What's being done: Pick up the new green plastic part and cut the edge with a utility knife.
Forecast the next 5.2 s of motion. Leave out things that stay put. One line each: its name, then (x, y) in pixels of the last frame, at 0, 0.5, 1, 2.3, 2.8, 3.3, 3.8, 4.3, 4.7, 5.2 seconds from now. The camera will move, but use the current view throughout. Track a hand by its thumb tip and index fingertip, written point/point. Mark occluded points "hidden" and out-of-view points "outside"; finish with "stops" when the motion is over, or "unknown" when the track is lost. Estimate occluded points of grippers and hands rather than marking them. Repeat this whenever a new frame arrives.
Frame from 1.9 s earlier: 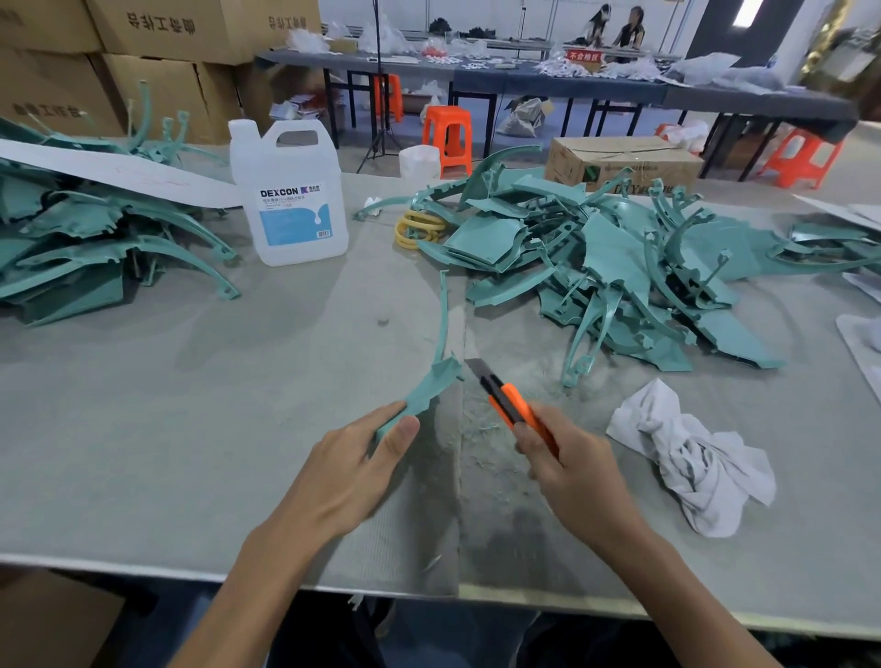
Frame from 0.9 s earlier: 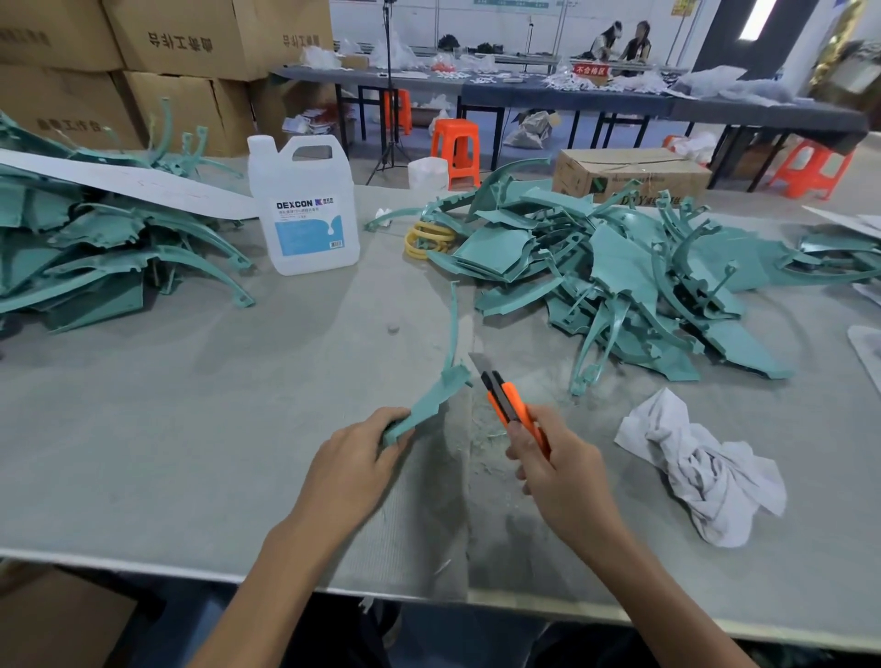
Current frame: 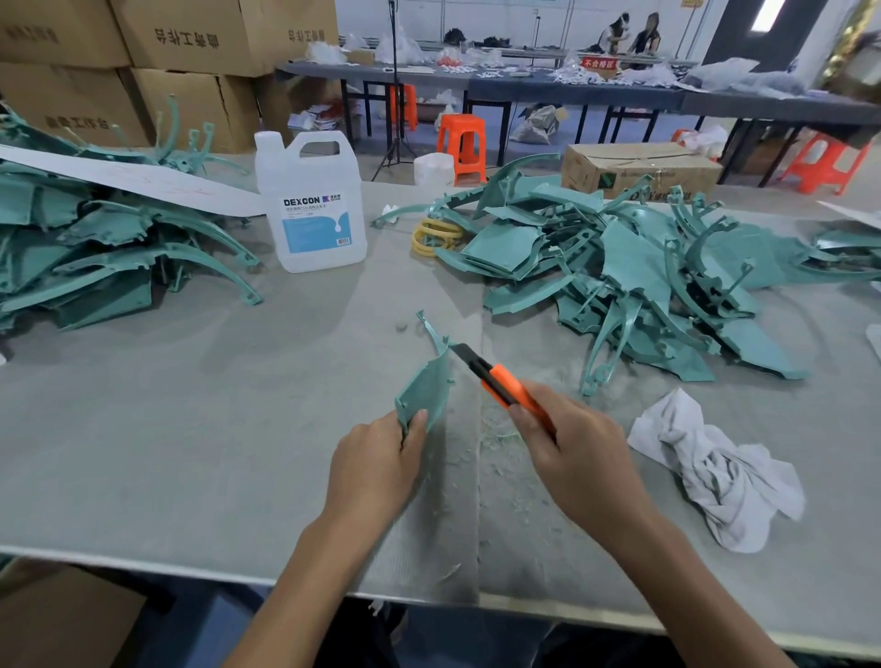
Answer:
orange utility knife: (508, 387) (478, 402) (503, 412) (553, 467) (533, 451) (487, 464) (520, 445) (499, 450) (480, 463) (583, 475)
green plastic part: (427, 390) (424, 395) (458, 402) (424, 384) (430, 383) (432, 381) (433, 383) (432, 383) (431, 384) (420, 391)
left hand: (418, 409)/(398, 453) (417, 407)/(398, 453) (471, 446)/(459, 388) (395, 331)/(392, 347) (401, 326)/(399, 342) (399, 324)/(397, 338) (400, 324)/(399, 339) (399, 326)/(396, 340) (399, 326)/(396, 339) (391, 335)/(387, 342)
right hand: (515, 407)/(509, 397) (487, 426)/(480, 425) (467, 430)/(493, 425) (523, 451)/(527, 404) (505, 434)/(500, 388) (483, 465)/(468, 446) (506, 418)/(501, 372) (486, 447)/(471, 413) (474, 467)/(472, 436) (609, 434)/(612, 424)

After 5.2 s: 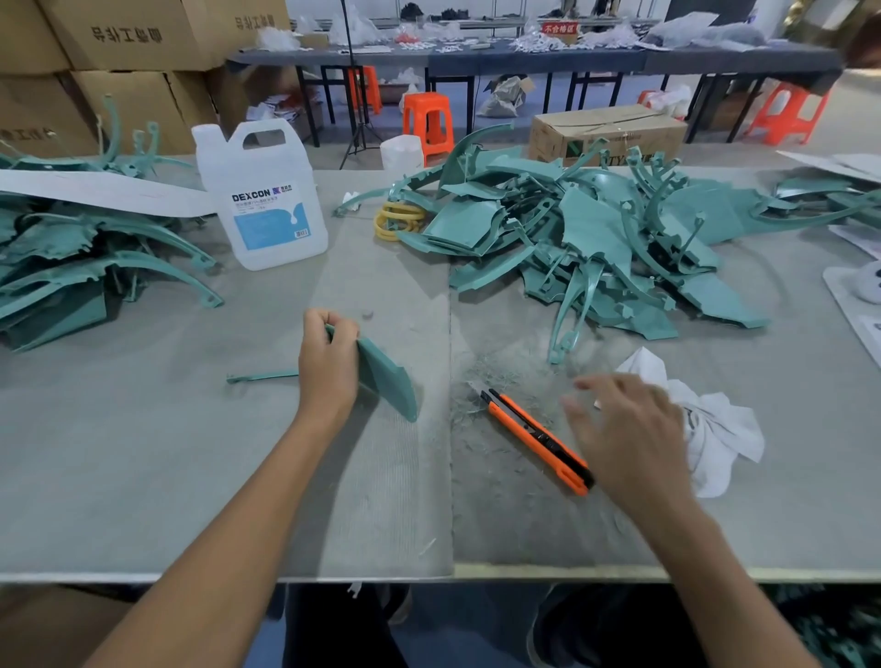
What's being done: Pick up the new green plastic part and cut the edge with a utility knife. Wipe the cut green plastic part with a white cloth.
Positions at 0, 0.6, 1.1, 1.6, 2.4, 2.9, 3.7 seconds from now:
white cloth: (699, 420) (653, 397) (428, 382) (387, 396) (496, 363) (497, 319) (405, 366)
green plastic part: (384, 376) (351, 417) (379, 370) (435, 340) (420, 394) (426, 391) (359, 407)
left hand: (348, 324)/(346, 331) (331, 399)/(343, 390) (356, 347)/(397, 338) (392, 351)/(451, 359) (385, 360)/(391, 392) (374, 377)/(397, 368) (330, 380)/(382, 344)
right hand: (572, 399)/(576, 389) (633, 405)/(662, 404) (420, 404)/(423, 356) (397, 422)/(390, 361) (495, 319)/(459, 333) (514, 331)/(499, 301) (431, 383)/(423, 352)

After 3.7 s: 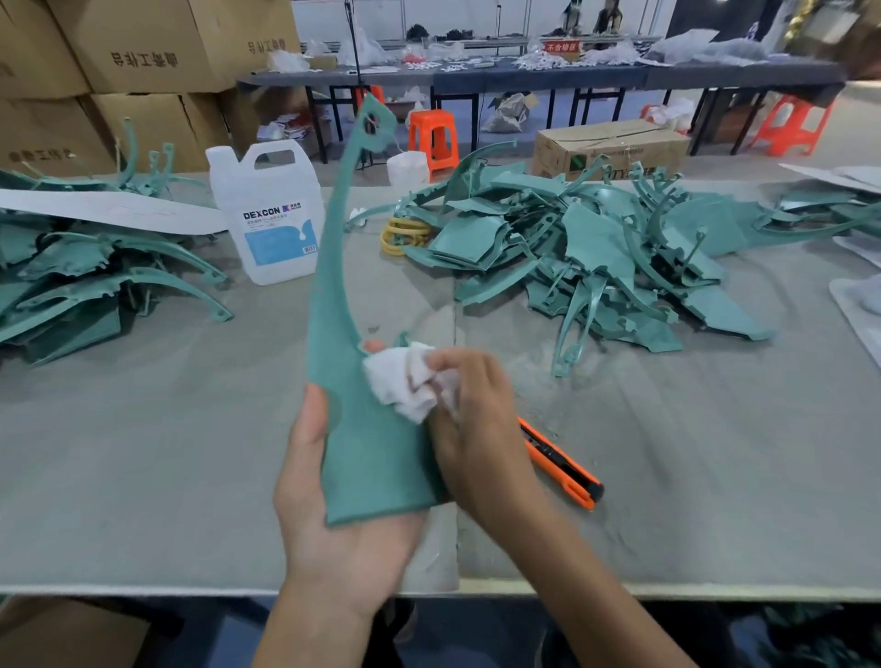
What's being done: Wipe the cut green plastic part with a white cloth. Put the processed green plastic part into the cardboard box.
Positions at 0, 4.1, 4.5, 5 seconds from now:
white cloth: (410, 380) hidden hidden (644, 390)

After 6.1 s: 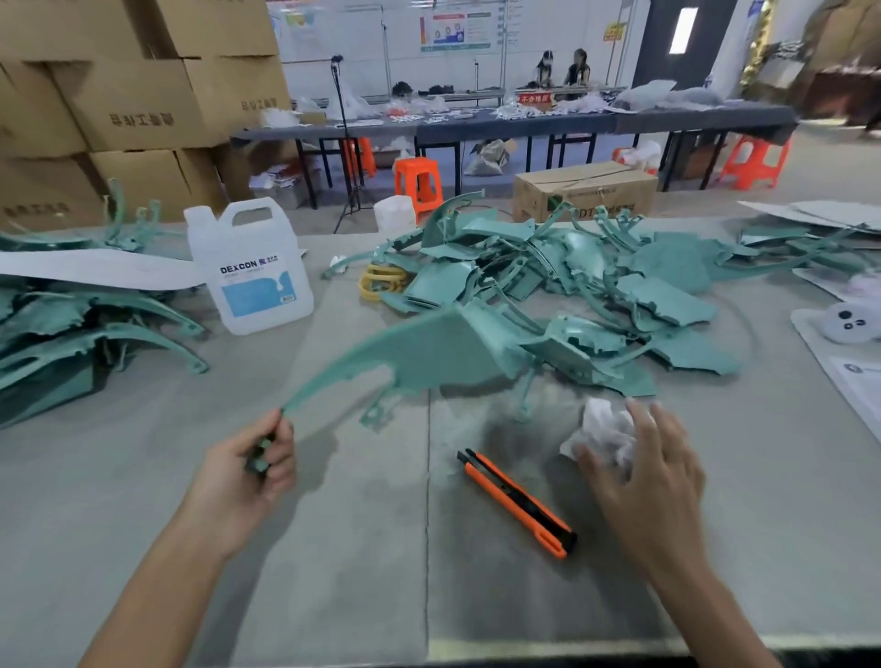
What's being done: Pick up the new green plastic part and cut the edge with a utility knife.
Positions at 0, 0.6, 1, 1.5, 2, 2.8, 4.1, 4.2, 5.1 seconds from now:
orange utility knife: (515, 501) (515, 501) (515, 501) (497, 486) (548, 460) (481, 480) (445, 377) (445, 378) (444, 430)
white cloth: (606, 434) (621, 466) stops
green plastic part: (443, 348) (342, 352) (339, 367) (406, 415) (414, 402) (388, 433) (401, 378) (401, 378) (406, 405)
green plastic part: (567, 350) (469, 348) (463, 334) stops
green plastic part: hidden (599, 394) (618, 385) (610, 389) stops
left hand: (282, 416)/(286, 436) (221, 445)/(239, 458) (159, 479)/(207, 478) (288, 393)/(279, 382) (426, 420)/(409, 399) (388, 409)/(370, 432) (392, 331)/(367, 368) (393, 332)/(370, 368) (401, 373)/(391, 404)
right hand: (581, 444)/(629, 410) (479, 408)/(481, 373) (496, 359)/(505, 326) (485, 501)/(496, 478) (532, 482)/(545, 457) (478, 475)/(470, 440) (449, 374)/(432, 339) (450, 374)/(435, 340) (447, 430)/(423, 407)

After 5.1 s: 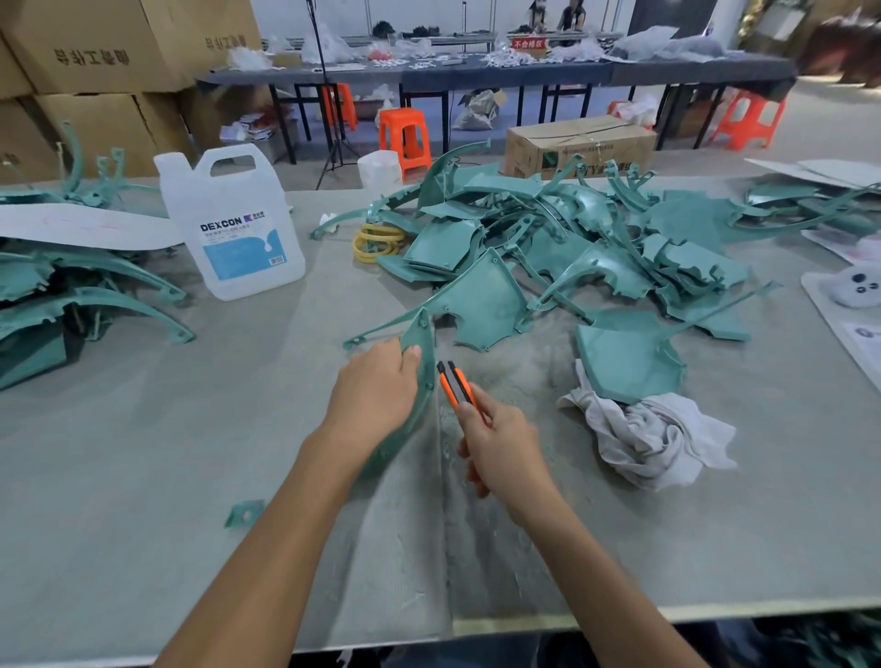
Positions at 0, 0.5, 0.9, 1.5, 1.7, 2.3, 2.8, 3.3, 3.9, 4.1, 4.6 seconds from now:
orange utility knife: (463, 402) (456, 410) (480, 381) (473, 391) (460, 364) (478, 408) (479, 432) (452, 368) (462, 361) (461, 432) (495, 361)
left hand: (413, 341)/(403, 375) (416, 343)/(405, 372) (413, 344)/(405, 377) (414, 345)/(403, 376) (414, 344)/(406, 372) (416, 347)/(405, 378) (413, 346)/(404, 378) (417, 353)/(414, 378) (415, 358)/(413, 378) (411, 363)/(408, 369) (418, 396)/(407, 394)
right hand: (464, 402)/(439, 378) (457, 420)/(457, 417) (481, 386)/(467, 387) (477, 396)/(469, 403) (463, 370)/(449, 372) (485, 404)/(477, 420) (478, 418)/(465, 427) (453, 360)/(434, 376) (461, 357)/(440, 366) (457, 422)/(446, 440) (494, 380)/(490, 370)

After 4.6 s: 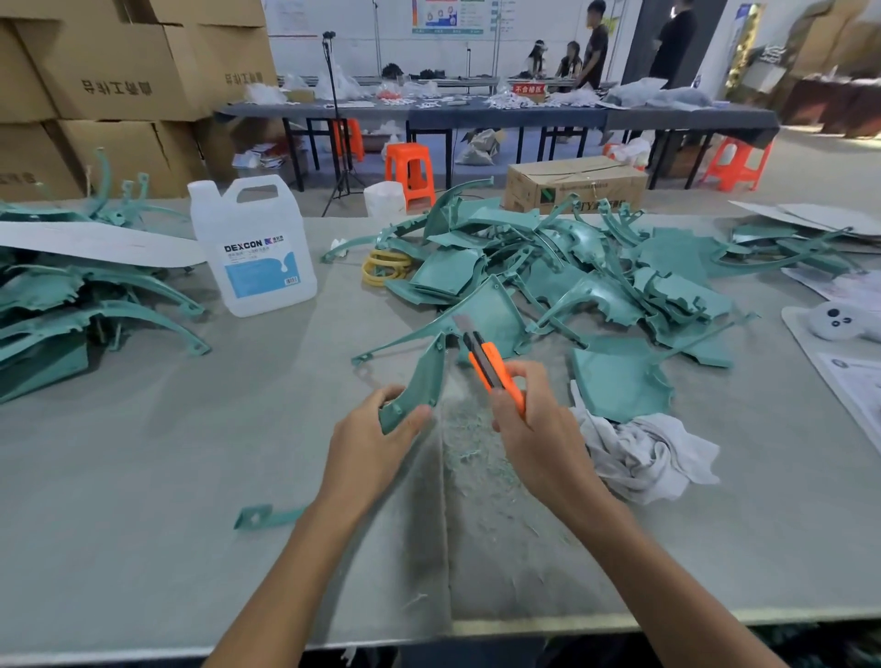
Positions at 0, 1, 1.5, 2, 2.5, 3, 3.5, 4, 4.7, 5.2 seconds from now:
orange utility knife: (496, 375) (491, 350) (479, 357) (493, 346) (484, 326) (480, 346) (437, 407) (457, 373) (435, 408) (448, 373)
green plastic part: (423, 387) (416, 387) (415, 390) (419, 386) (420, 389) (421, 390) (419, 382) (417, 391) (415, 384) (405, 396)
left hand: (424, 407)/(414, 405) (411, 403)/(399, 424) (411, 404)/(400, 426) (412, 406)/(398, 427) (413, 407)/(394, 431) (415, 415)/(399, 428) (418, 413)/(395, 440) (413, 415)/(397, 437) (410, 423)/(380, 448) (407, 417)/(398, 432)
right hand: (494, 392)/(491, 383) (491, 351)/(491, 361) (479, 360)/(480, 367) (496, 349)/(491, 357) (487, 329)/(492, 345) (479, 349)/(483, 355) (440, 420)/(448, 409) (455, 383)/(464, 375) (443, 420)/(450, 413) (449, 386)/(464, 385)

